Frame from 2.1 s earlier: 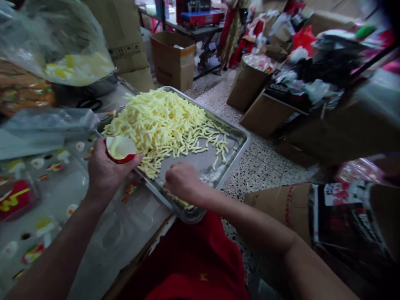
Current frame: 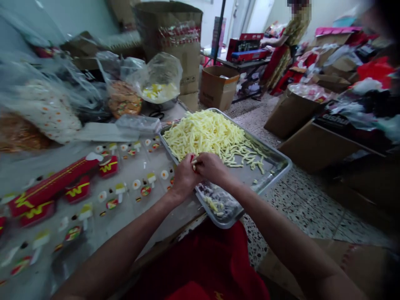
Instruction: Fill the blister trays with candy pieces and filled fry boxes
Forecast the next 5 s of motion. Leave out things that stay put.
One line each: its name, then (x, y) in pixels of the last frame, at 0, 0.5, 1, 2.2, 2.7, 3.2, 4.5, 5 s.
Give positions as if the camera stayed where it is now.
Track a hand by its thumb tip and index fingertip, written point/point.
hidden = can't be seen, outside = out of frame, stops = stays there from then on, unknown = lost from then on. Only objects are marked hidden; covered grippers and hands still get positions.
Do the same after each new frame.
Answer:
red fry box: (194, 165) (160, 177) (136, 178) hidden (138, 162) stops
red fry box: hidden hidden hidden (90, 171) (88, 165) (181, 169) (237, 178) (231, 180)
stack of nested red fry boxes: (55, 183) (55, 183) (55, 183) (48, 189) hidden hidden hidden hidden
left hand: (204, 173)/(197, 160) (170, 186)/(159, 174) (145, 183)/(134, 161) (91, 182)/(84, 160) unknown
right hand: (199, 165)/(196, 167) (154, 173)/(153, 176) (132, 177)/(129, 178) (101, 163)/(106, 167) (97, 170)/(104, 168) (188, 172)/(188, 173) (241, 176)/(239, 181) (234, 179)/(230, 182)

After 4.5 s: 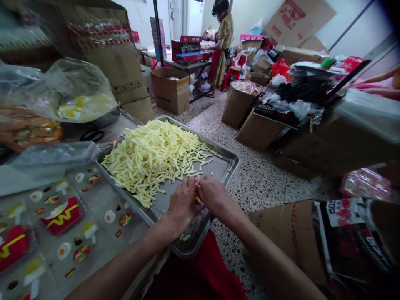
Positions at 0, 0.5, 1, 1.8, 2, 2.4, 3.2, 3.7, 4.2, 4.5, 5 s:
red fry box: (197, 193) (190, 199) (172, 197) (180, 195) (181, 200) (184, 197) (179, 199) (181, 202) (179, 198) stops
left hand: (198, 200)/(196, 183) (192, 208)/(189, 186) (177, 206)/(171, 181) (179, 206)/(175, 181) (179, 211)/(176, 189) (184, 203)/(182, 189) (179, 194)/(180, 184) (175, 189)/(181, 185) (177, 190)/(179, 187) (176, 187)/(177, 186) (175, 187)/(176, 185)
right hand: (200, 190)/(199, 195) (191, 198)/(187, 203) (189, 161)/(187, 162) (195, 174)/(195, 176) (193, 176)/(194, 177) (185, 192)/(186, 197) (184, 189)/(180, 189) (176, 190)/(179, 190) (177, 189)/(181, 191) (183, 186)/(186, 188) (187, 191)/(186, 192)

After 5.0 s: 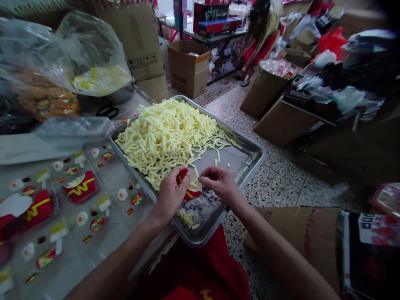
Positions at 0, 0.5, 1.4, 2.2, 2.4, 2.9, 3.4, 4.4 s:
red fry box: (191, 185) (193, 186) (179, 184) (165, 189) (158, 194) (151, 199) (99, 258) outside
left hand: (189, 175)/(189, 172) (196, 174)/(194, 173) (176, 177)/(174, 169) (153, 189)/(152, 178) (146, 195)/(145, 182) (146, 197)/(145, 181) (68, 267)/(72, 241) unknown
right hand: (202, 180)/(200, 181) (196, 174)/(196, 175) (198, 164)/(193, 161) (195, 169)/(192, 170) (192, 175)/(192, 174) (153, 192)/(155, 199) (97, 254)/(97, 256) outside

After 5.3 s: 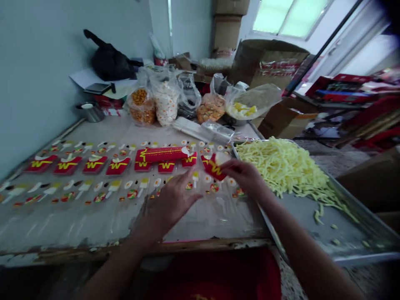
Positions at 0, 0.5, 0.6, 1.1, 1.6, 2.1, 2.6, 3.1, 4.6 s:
red fry box: (217, 167) (225, 165) (224, 166) (228, 165) (233, 164) stops
red fry box: hidden hidden hidden (181, 152) (213, 156) (263, 176) (272, 193) (279, 200) (302, 212)
stack of nested red fry boxes: (164, 155) (164, 155) (164, 155) (159, 154) (182, 148) (206, 159) (210, 161) stops
left hand: (199, 193)/(195, 167) (222, 157)/(225, 152) (222, 157)/(225, 152) (181, 159)/(179, 143) (213, 165)/(217, 150) (240, 178)/(246, 153) (268, 200)/(281, 181) (271, 203)/(289, 185) (300, 219)/(314, 211)
right hand: (220, 172)/(216, 170) (232, 164)/(229, 166) (231, 166)/(228, 167) (212, 154)/(211, 157) (214, 155)/(214, 162) (264, 184)/(264, 185) (343, 200)/(335, 192) (330, 201)/(327, 201) (305, 213)/(300, 214)

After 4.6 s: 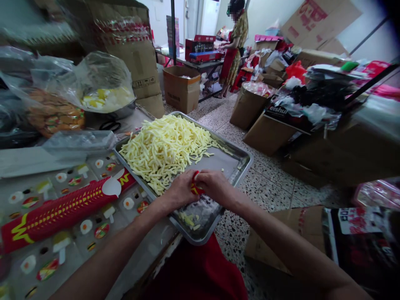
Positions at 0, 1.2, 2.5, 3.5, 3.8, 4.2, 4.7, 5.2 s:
red fry box: (196, 185) (189, 186) (193, 180) (187, 178) (194, 177) (189, 182) (184, 179) (185, 180)
pale yellow candy fry: hidden hidden hidden hidden hidden (212, 159) (203, 174) (199, 168)
left hand: (197, 193)/(203, 178) (190, 198)/(193, 172) (197, 187)/(194, 165) (193, 188)/(188, 167) (201, 186)/(194, 171) (196, 190)/(189, 178) (191, 186)/(184, 168) (193, 189)/(184, 168)
right hand: (199, 184)/(196, 188) (222, 152)/(221, 151) (198, 182)/(194, 182) (220, 152)/(219, 150) (217, 160)/(216, 156) (219, 164)/(215, 160) (208, 185)/(202, 172) (204, 174)/(203, 170)

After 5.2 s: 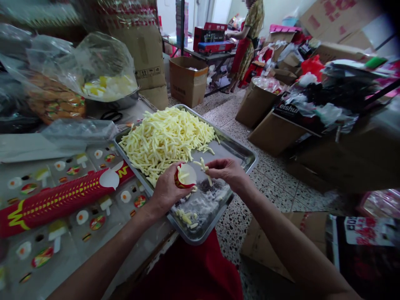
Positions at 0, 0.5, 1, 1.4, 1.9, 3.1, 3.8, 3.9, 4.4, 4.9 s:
red fry box: (185, 177) (159, 173) (166, 184) (160, 195) outside (156, 231) (148, 223) stops
red fry box: hidden hidden hidden hidden hidden hidden (98, 182) (96, 181) (125, 179) (142, 186)
stack of nested red fry boxes: (59, 200) (59, 200) (59, 200) (59, 200) (59, 200) (59, 200) (50, 203) (41, 206) (56, 202) (56, 202)
pale yellow candy fry: (201, 165) (217, 156) (193, 180) hidden hidden hidden hidden hidden hidden hidden
left hand: (193, 186)/(185, 164) (173, 181)/(159, 160) (172, 192)/(165, 170) (166, 202)/(160, 183) outside (162, 253)/(150, 215) (100, 196)/(94, 173) (101, 193)/(102, 172) (134, 195)/(128, 169) (152, 194)/(145, 168)
right hand: (206, 172)/(205, 168) (219, 164)/(216, 159) (199, 185)/(196, 184) (163, 197)/(164, 203) outside (150, 218)/(154, 221) (97, 184)/(104, 187) (94, 184)/(100, 187) (129, 193)/(133, 197) (197, 173)/(189, 166)

